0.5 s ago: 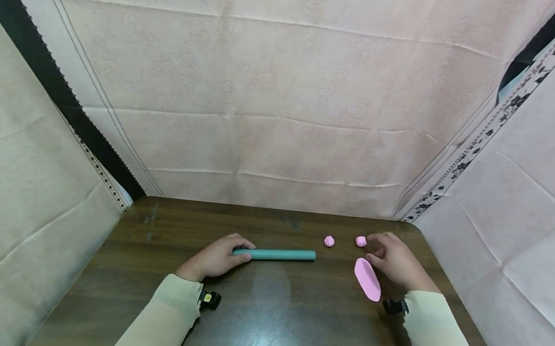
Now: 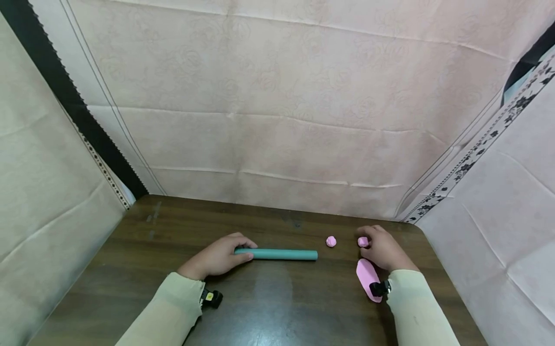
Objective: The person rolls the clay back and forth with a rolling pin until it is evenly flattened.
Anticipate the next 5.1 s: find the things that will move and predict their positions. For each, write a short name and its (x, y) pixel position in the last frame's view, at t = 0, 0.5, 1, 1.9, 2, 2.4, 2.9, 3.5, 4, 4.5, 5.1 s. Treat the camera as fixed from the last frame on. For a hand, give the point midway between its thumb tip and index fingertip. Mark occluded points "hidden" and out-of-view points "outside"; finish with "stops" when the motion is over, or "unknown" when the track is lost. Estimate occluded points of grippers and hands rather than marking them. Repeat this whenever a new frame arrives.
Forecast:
teal rolling pin: (276, 255) (276, 255) (276, 255) (276, 255) (276, 254) (276, 255) (274, 257) (274, 268) (272, 274) (271, 282) (272, 288)
pink clay piece: (363, 242) (353, 236) (310, 249) (275, 273) (275, 273) (273, 284) stops
left hand: (254, 252) (254, 252) (254, 252) (254, 253) (254, 253) (255, 254) (256, 256) (257, 268) (264, 272) (266, 287) unknown
right hand: (357, 241) (348, 238) (305, 250) (271, 276) (272, 276) (276, 266) (284, 257) (289, 271) (280, 273) unknown

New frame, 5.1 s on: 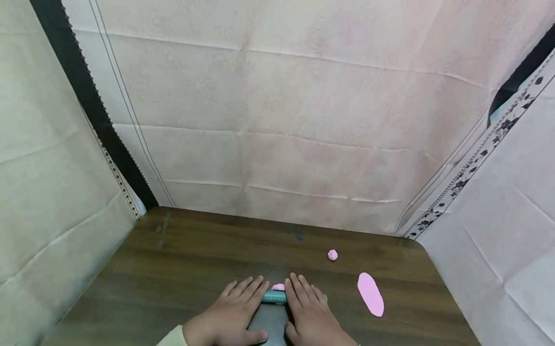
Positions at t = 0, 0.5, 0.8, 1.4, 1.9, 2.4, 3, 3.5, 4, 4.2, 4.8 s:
teal rolling pin: (276, 297) (276, 291) (276, 288) (274, 283) (271, 278) (272, 277) (272, 277) (275, 280) (274, 281) (274, 277) (275, 273)
right hand: (282, 301) (279, 287) (278, 280) (278, 271) (278, 264) (277, 262) (276, 266) unknown

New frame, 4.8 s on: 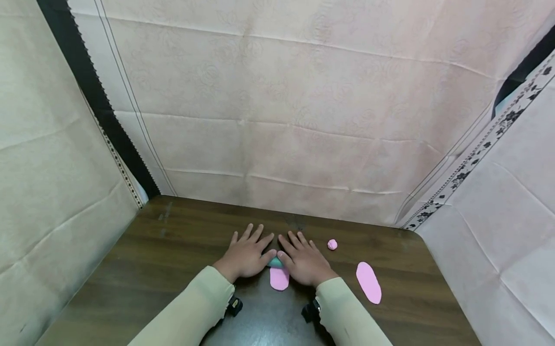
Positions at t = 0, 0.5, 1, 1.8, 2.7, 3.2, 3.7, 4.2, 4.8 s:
teal rolling pin: (276, 262) (277, 256) (277, 258) (277, 261) (276, 275) (276, 285) (277, 294) (277, 293) (278, 283)

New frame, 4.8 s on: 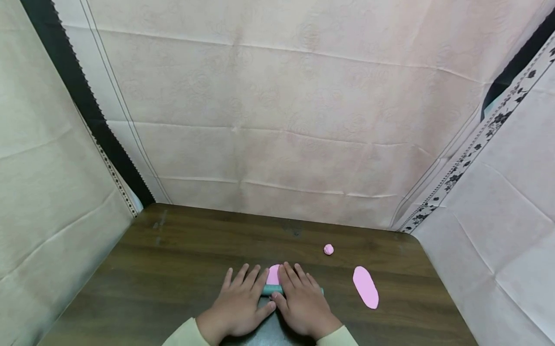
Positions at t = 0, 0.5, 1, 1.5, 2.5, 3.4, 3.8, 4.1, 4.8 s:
teal rolling pin: (273, 289) (268, 285) (269, 277) (274, 275) (274, 265) (274, 265) (274, 266) (274, 268) (272, 278)
left hand: (271, 287) (270, 276) (269, 264) (270, 255) (268, 235) unknown
right hand: (273, 280) (275, 270) (274, 260) (274, 251) unknown

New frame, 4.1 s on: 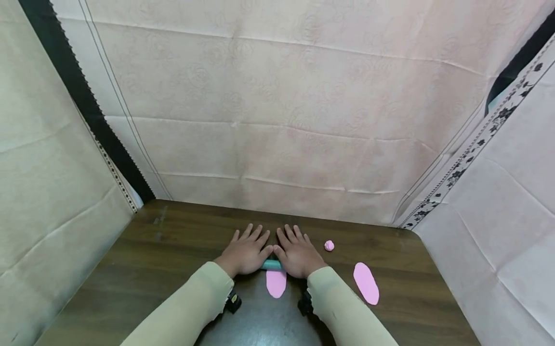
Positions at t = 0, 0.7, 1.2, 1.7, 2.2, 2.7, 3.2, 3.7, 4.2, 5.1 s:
teal rolling pin: (274, 265) (272, 275) (266, 281) (272, 288) (272, 298) (272, 298) (272, 287) (273, 279) (273, 273) (275, 264)
left hand: (270, 238) (269, 256) (270, 273) (270, 289) (269, 307) (270, 303) (269, 280) (269, 263) (270, 247) (270, 233)
right hand: (274, 238) (272, 253) (270, 266) (269, 280) (269, 296) (269, 293) (270, 274) (270, 259) (270, 246) (270, 235)

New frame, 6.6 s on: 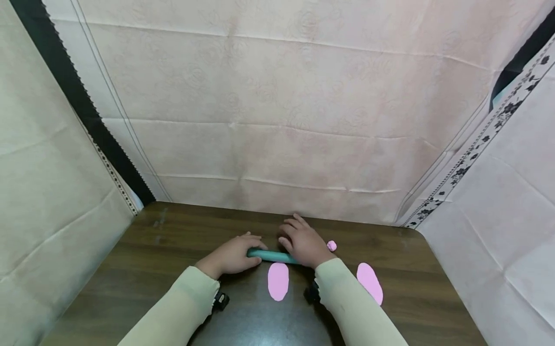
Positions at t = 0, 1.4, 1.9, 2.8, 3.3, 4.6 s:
pink clay piece: (278, 282) (275, 274) (275, 274) (276, 274) (275, 272) (281, 253)
right hand: (276, 235) (271, 295) (273, 293) (276, 298) (273, 295) (281, 250)

